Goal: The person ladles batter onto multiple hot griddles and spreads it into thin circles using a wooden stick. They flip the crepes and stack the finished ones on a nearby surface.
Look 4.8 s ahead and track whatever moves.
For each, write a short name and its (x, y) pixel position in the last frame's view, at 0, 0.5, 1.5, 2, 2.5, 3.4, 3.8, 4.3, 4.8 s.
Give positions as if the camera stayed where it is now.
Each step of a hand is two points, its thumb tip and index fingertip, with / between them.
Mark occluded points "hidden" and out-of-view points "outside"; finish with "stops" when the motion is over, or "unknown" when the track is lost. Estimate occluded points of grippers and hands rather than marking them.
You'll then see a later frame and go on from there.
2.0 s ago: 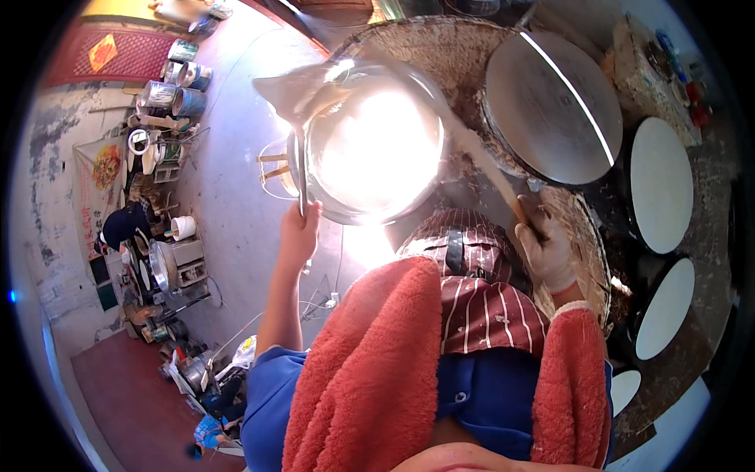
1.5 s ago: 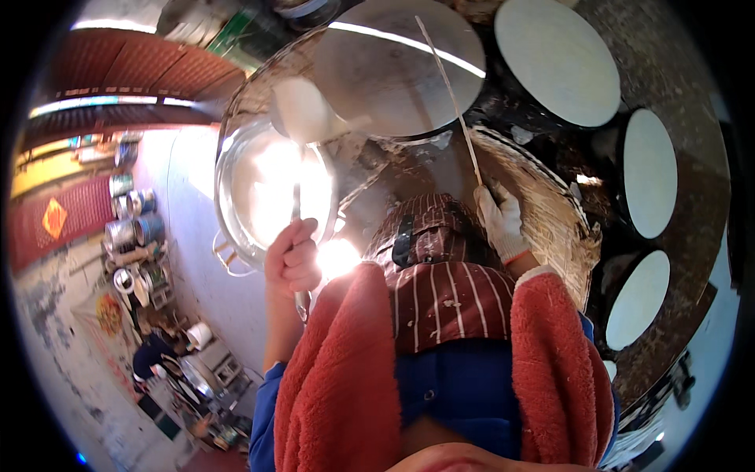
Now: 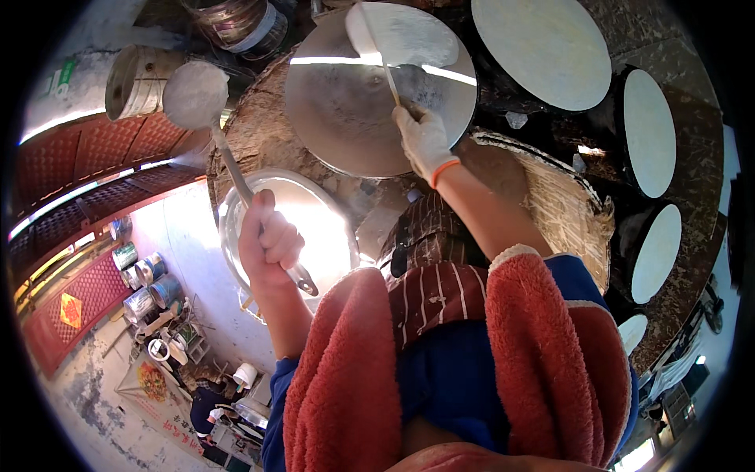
metal ladle: (232, 168) (228, 223) (262, 266) (298, 292) (287, 293) (259, 335) (257, 326) (274, 317) (298, 302)
wooden spreader stick with black handle: (388, 77) (382, 73) (395, 68) (382, 66) (417, 162) (363, 187) (409, 146) (433, 155) (466, 149)
left hand: (252, 201)/(256, 215) (254, 244)/(261, 268) (293, 278)/(309, 296) (329, 302)/(345, 317) (311, 304)/(323, 321) (278, 342)/(286, 358) (276, 335)/(283, 352) (294, 327)/(300, 346) (319, 313)/(325, 334)
right hand: (404, 111)/(405, 105) (413, 102)/(419, 100) (432, 60)/(429, 57) (418, 60)/(417, 59) (484, 180)/(479, 175) (378, 203)/(374, 213) (416, 175)/(411, 186) (452, 187)/(443, 200) (492, 189)/(484, 201)

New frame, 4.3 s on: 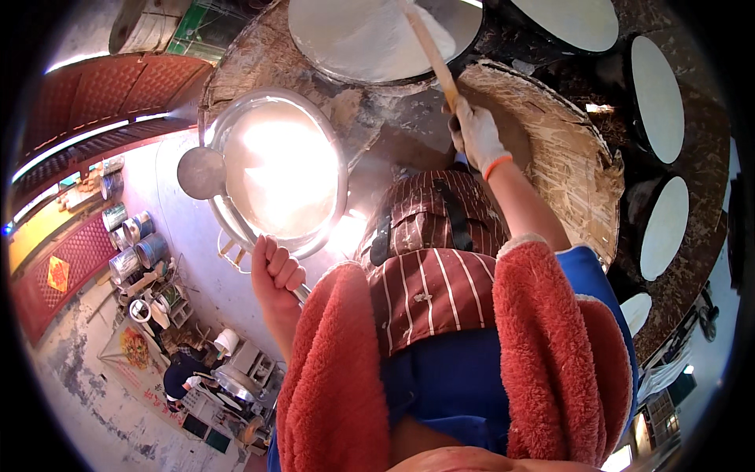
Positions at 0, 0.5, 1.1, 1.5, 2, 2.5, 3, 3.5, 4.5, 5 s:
metal ladle: (238, 221) (266, 192) (298, 158) (366, 104) (372, 33) (354, 34) (288, 35) (546, 179) (614, 249) (610, 251)
wooden spreader stick with black handle: (438, 65) (473, 64) (480, 17) (472, 37) (439, 33) (435, 44) (479, 47) (577, 158) (598, 272) (604, 279)
left hand: (260, 237)/(264, 261) (290, 212)/(294, 238) (332, 195)/(342, 224) (371, 126)/(370, 147) (391, 45)/(395, 53) (354, 39)/(346, 51) (296, 88)/(295, 115) (535, 185)/(529, 201) (602, 263)/(603, 266) (603, 280)/(602, 283)
right hand: (457, 99)/(446, 114) (500, 107)/(491, 122) (498, 38)/(493, 56) (503, 76)/(499, 90) (475, 59)/(475, 75) (461, 67)/(458, 82) (492, 98)/(496, 81) (565, 213)/(566, 203) (555, 303)/(548, 306) (552, 270)/(550, 268)

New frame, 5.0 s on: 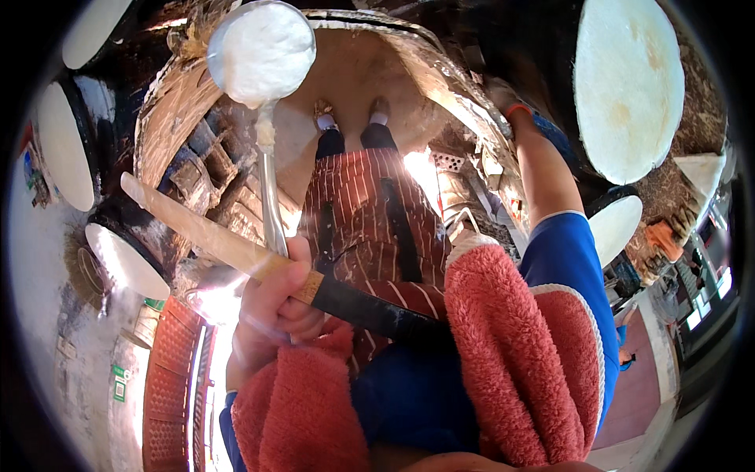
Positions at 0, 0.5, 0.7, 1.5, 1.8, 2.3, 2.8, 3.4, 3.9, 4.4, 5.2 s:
metal ladle: (269, 177) (260, 163) (264, 165) (266, 236) (51, 369) (283, 78) hidden (517, 338) (503, 325) (233, 309) (248, 325)
wooden spreader stick with black handle: (283, 274) (274, 265) (272, 264) (294, 324) (193, 438) (205, 235) outside (469, 366) (451, 351) (231, 329) (257, 328)
thin round crepe with brown patches: (629, 88) (629, 88) (629, 88) (629, 88) (629, 88) (639, 97) (645, 236) (487, 330) (496, 346) hidden hidden
left hand: (296, 262)/(291, 279) (292, 257)/(286, 276) (298, 260)/(290, 278) (281, 301)/(289, 324) (176, 426)/(187, 421) (206, 195)/(211, 224) outside (485, 357)/(488, 364) (459, 337)/(465, 356) (266, 319)/(273, 327) (249, 324)/(256, 331)
right hand: (474, 85)/(478, 79) (471, 85)/(476, 77) (470, 81)/(474, 75) (500, 99)/(510, 91) (501, 142)/(531, 127) (580, 115)/(589, 104) (637, 343)/(640, 336) (436, 342)/(442, 344) (468, 354)/(462, 355) (306, 355)/(266, 345) (266, 335)/(254, 320)

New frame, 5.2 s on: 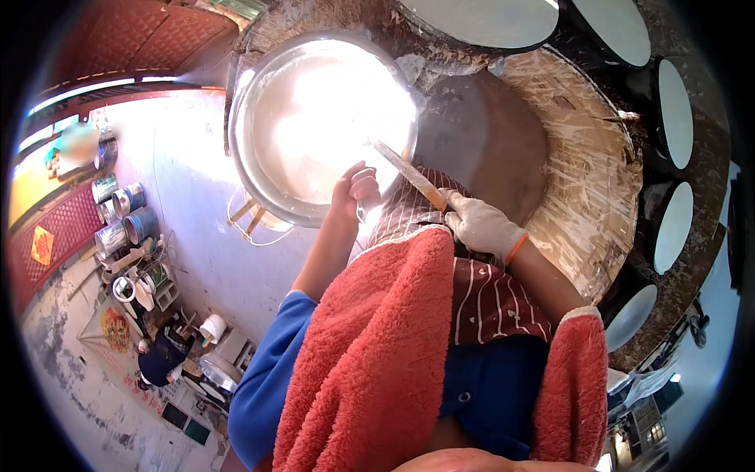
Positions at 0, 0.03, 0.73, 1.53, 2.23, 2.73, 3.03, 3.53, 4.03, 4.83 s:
metal ladle: (360, 159) (360, 159) (178, 189) (598, 219) (666, 298) (643, 339) (622, 323) (671, 342) (700, 296) (698, 269)
wooden spreader stick with black handle: (427, 189) (428, 189) (397, 120) (605, 269) (587, 349) (604, 336) (597, 327) (619, 331) (614, 334) (624, 326)
left hand: (363, 161)/(353, 175) (360, 159)/(350, 175) (210, 215)/(218, 250) (580, 227)/(575, 236) (666, 291)/(671, 293) (636, 340)/(642, 335) (618, 319)/(620, 313) (667, 338)/(669, 335) (697, 291)/(698, 288) (692, 265)/(692, 268)
right hand: (451, 212)/(445, 184) (453, 213)/(446, 185) (476, 180)/(468, 146) (569, 289)/(569, 283) (589, 337)/(579, 337) (609, 313)/(602, 310) (602, 309)/(593, 307) (620, 322)/(614, 319) (613, 326)/(606, 327) (614, 330)/(609, 326)

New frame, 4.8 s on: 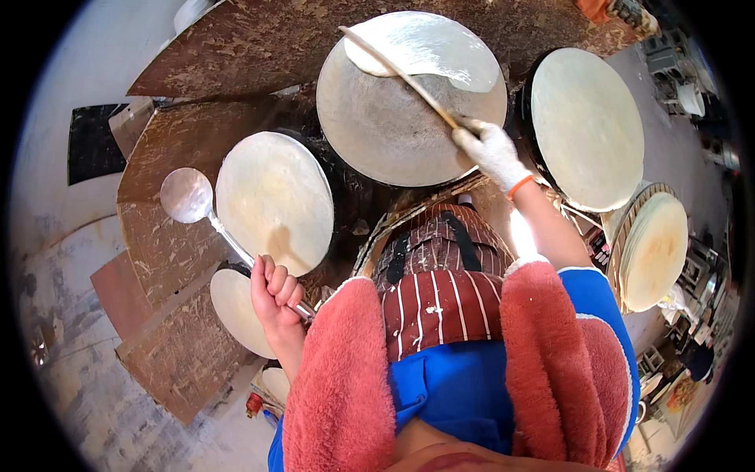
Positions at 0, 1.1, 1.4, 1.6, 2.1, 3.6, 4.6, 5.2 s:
metal ladle: (234, 244) (277, 304) (294, 319) (296, 324) (273, 324) (251, 327) (299, 317) (329, 307)
wooden spreader stick with black handle: (422, 92) (407, 60) (424, 113) (394, 80) (432, 186) (424, 182) (486, 177) (490, 110)
left hand: (256, 259)/(266, 277) (303, 312)/(317, 326) (320, 325)/(334, 339) (322, 332)/(335, 346) (294, 333)/(304, 348) (271, 336)/(277, 352) (323, 330)/(331, 348) (357, 322)/(367, 343)
right hand: (457, 134)/(455, 120) (449, 73)/(444, 65) (483, 106)/(470, 99) (444, 84)/(435, 74) (473, 243)/(474, 239) (433, 210)/(426, 223) (513, 220)/(502, 227) (500, 136)/(496, 149)

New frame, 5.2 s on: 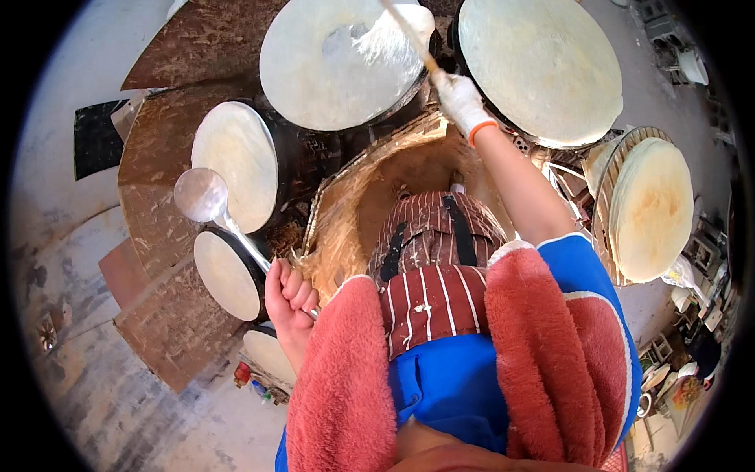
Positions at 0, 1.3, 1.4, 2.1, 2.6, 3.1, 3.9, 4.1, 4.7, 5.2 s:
metal ladle: (244, 241) (287, 112) (286, 112) (257, 126) (265, 175) (349, 179) (299, 175) (292, 166) (407, 178) (483, 206)
wooden spreader stick with black handle: (421, 50) (367, 86) (378, 85) (356, 114) (549, 129) (607, 128) (459, 38) (517, 25) (684, 298) (652, 291)
thin round pale crepe: (540, 66) (540, 66) (540, 66) (540, 66) (540, 66) (540, 66) (542, 67) (543, 71) (657, 203) (640, 205)
left hand: (274, 260)/(281, 281) (302, 117)/(305, 129) (302, 117)/(304, 129) (260, 133)/(252, 149) (266, 220)/(269, 240) (342, 215)/(346, 233) (298, 209)/(296, 225) (291, 201)/(290, 215) (391, 207)/(396, 229) (464, 239)/(466, 260)
right hand: (435, 73)/(437, 89) (388, 115)/(402, 121) (404, 117)/(417, 122) (373, 135)/(387, 141) (533, 168)/(543, 162) (582, 147)/(579, 150) (501, 81)/(505, 79) (534, 66)/(540, 64) (671, 273)/(666, 269) (640, 275)/(636, 273)

